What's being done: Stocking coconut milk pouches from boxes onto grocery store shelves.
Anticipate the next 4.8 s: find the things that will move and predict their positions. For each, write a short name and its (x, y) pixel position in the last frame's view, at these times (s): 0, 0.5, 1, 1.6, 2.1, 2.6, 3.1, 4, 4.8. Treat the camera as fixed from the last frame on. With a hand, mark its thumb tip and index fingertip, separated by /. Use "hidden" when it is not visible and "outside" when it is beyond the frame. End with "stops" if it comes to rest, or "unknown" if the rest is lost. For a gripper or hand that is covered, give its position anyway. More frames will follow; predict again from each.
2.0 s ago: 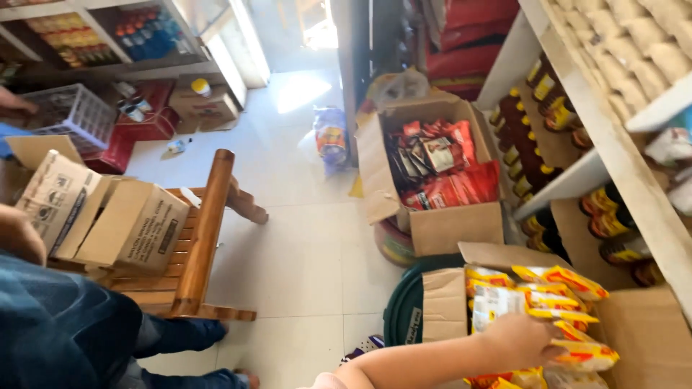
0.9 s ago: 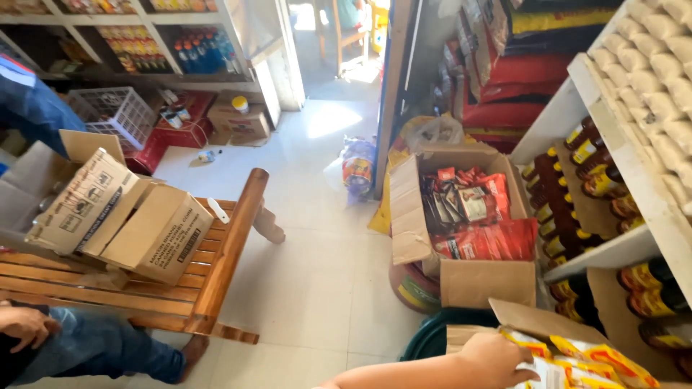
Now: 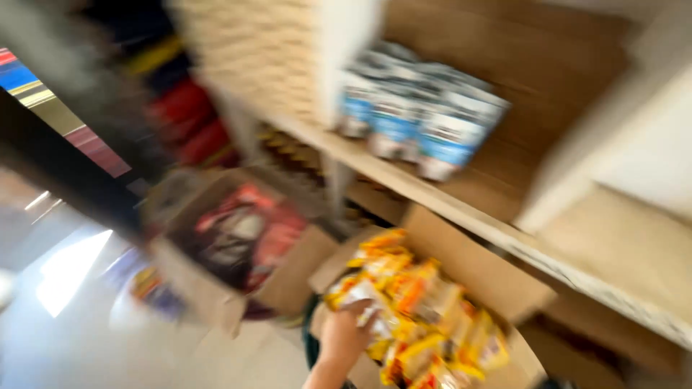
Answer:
blue Coco Mama coconut milk pouch: hidden outside outside outside outside outside outside (362, 372) (386, 344)
left hand: (377, 314)/(371, 304) (366, 324)/(363, 312) (392, 342)/(393, 327) outside outside outside outside outside/(346, 383) (367, 348)/(371, 339)

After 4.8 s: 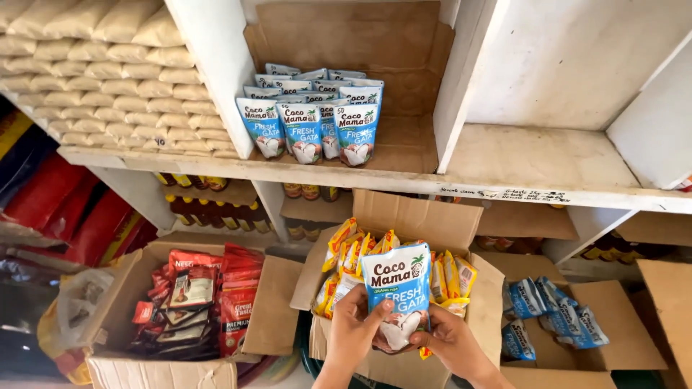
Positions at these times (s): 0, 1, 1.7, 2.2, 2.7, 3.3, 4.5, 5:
blue Coco Mama coconut milk pouch: (398, 296) (391, 271) (392, 270) (396, 261) (403, 256) (401, 253) (409, 249) (414, 197)
left hand: (389, 302)/(387, 296) (367, 255)/(378, 266) (367, 251)/(382, 255) (398, 287)/(390, 257) (394, 299)/(393, 281) (392, 294)/(388, 279) (392, 277)/(389, 259) (398, 216)/(393, 198)
right hand: (414, 335)/(408, 314) (403, 313)/(402, 300) (405, 310)/(403, 296) (405, 304)/(402, 293) (411, 296)/(408, 282) (410, 295)/(407, 281) (418, 275)/(415, 267) (420, 217)/(420, 209)

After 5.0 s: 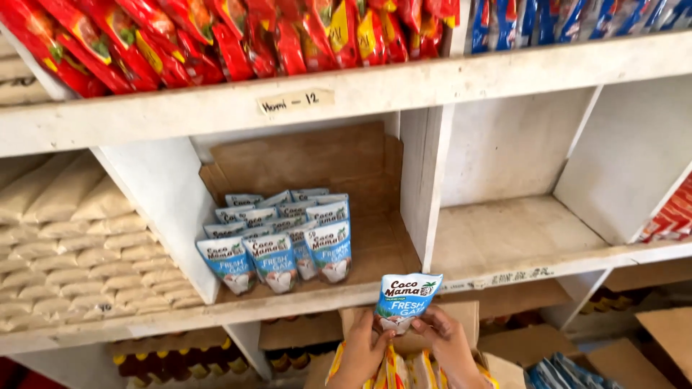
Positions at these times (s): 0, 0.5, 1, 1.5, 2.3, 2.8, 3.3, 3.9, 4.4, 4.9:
blue Coco Mama coconut milk pouch: (403, 303) (386, 252) (380, 232) (370, 213) (359, 215) (357, 214) (357, 214) (357, 214) (362, 208) (362, 208)
left hand: (393, 331)/(383, 311) (380, 270)/(369, 266) (382, 258)/(374, 247) (394, 258)/(375, 230) (390, 266)/(375, 245) (389, 268)/(375, 245) (390, 266)/(377, 246) (388, 266)/(376, 246) (391, 258)/(383, 250) (396, 268)/(395, 255)
right hand: (416, 323)/(412, 313) (400, 264)/(401, 258) (389, 249)/(394, 240) (387, 230)/(388, 226) (366, 233)/(373, 224) (365, 233)/(371, 226) (366, 233)/(370, 227) (365, 233)/(369, 226) (374, 230)/(380, 225) (467, 332)/(465, 320)

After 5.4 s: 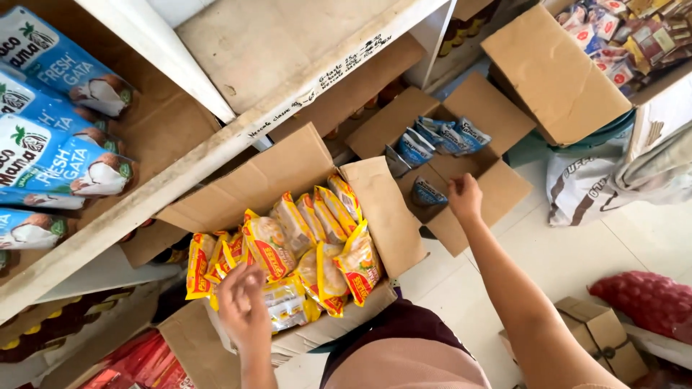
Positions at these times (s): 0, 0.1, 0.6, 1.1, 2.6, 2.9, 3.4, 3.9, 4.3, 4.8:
blue Coco Mama coconut milk pouch: (396, 163) (396, 163) (396, 163) (395, 170) (294, 358) (283, 370) (275, 335) (311, 337) (304, 357) (301, 372)
left hand: (251, 279)/(241, 266) (243, 296)/(234, 284) (251, 344)/(243, 335) (257, 345)/(250, 336) (281, 350)/(289, 338) (242, 375)/(242, 374) (255, 352)/(246, 324) (313, 367)/(305, 338) (299, 348)/(298, 335) (285, 352)/(287, 337)
right hand: (451, 180)/(455, 179) (449, 182)/(453, 182) (423, 180)/(427, 175) (405, 173)/(399, 166) (302, 337)/(301, 323) (311, 315)/(305, 315) (297, 329)/(295, 304) (319, 299)/(317, 277) (329, 294)/(317, 293) (342, 287)/(320, 286)

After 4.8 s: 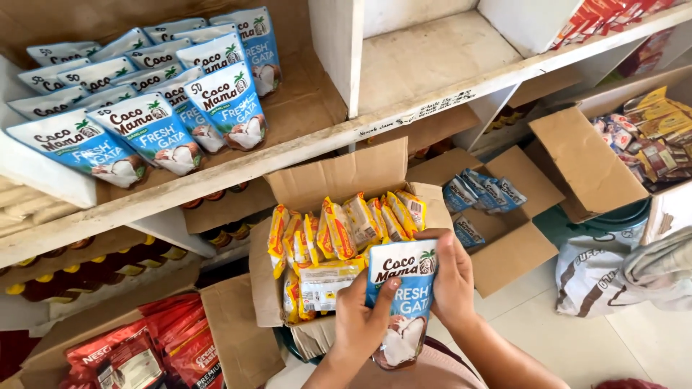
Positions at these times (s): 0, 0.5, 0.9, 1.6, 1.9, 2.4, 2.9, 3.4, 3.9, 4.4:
blue Coco Mama coconut milk pouch: (401, 303) (367, 286) (356, 289) (398, 247) (392, 245) (389, 240) (389, 247) (376, 178) (314, 106) (281, 67)
left hand: (394, 278)/(392, 272) (346, 266)/(359, 269) (320, 263)/(333, 264) (404, 302)/(386, 278) (397, 294)/(383, 274) (388, 288)/(378, 269) (378, 280)/(371, 268) (337, 231)/(328, 214) (295, 146)/(289, 138) (303, 128)/(285, 103)
right hand: (443, 239)/(420, 240) (381, 306)/(377, 278) (374, 315)/(372, 298) (415, 268)/(410, 256) (409, 270)/(408, 236) (397, 287)/(396, 242) (400, 280)/(396, 256) (369, 215)/(373, 192) (320, 134)/(321, 114) (290, 94)/(290, 75)

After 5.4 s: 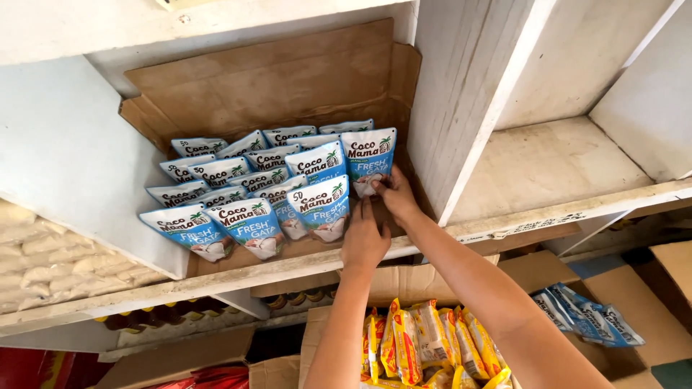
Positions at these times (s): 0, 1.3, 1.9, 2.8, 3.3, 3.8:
left hand: (385, 225)/(364, 196) (381, 224)/(360, 196) (378, 224)/(367, 206) (382, 380)/(383, 367) outside outside
right hand: (371, 183)/(372, 167) (364, 190)/(371, 174) (383, 186)/(393, 164) outside (573, 350)/(574, 347) (547, 318)/(550, 312)

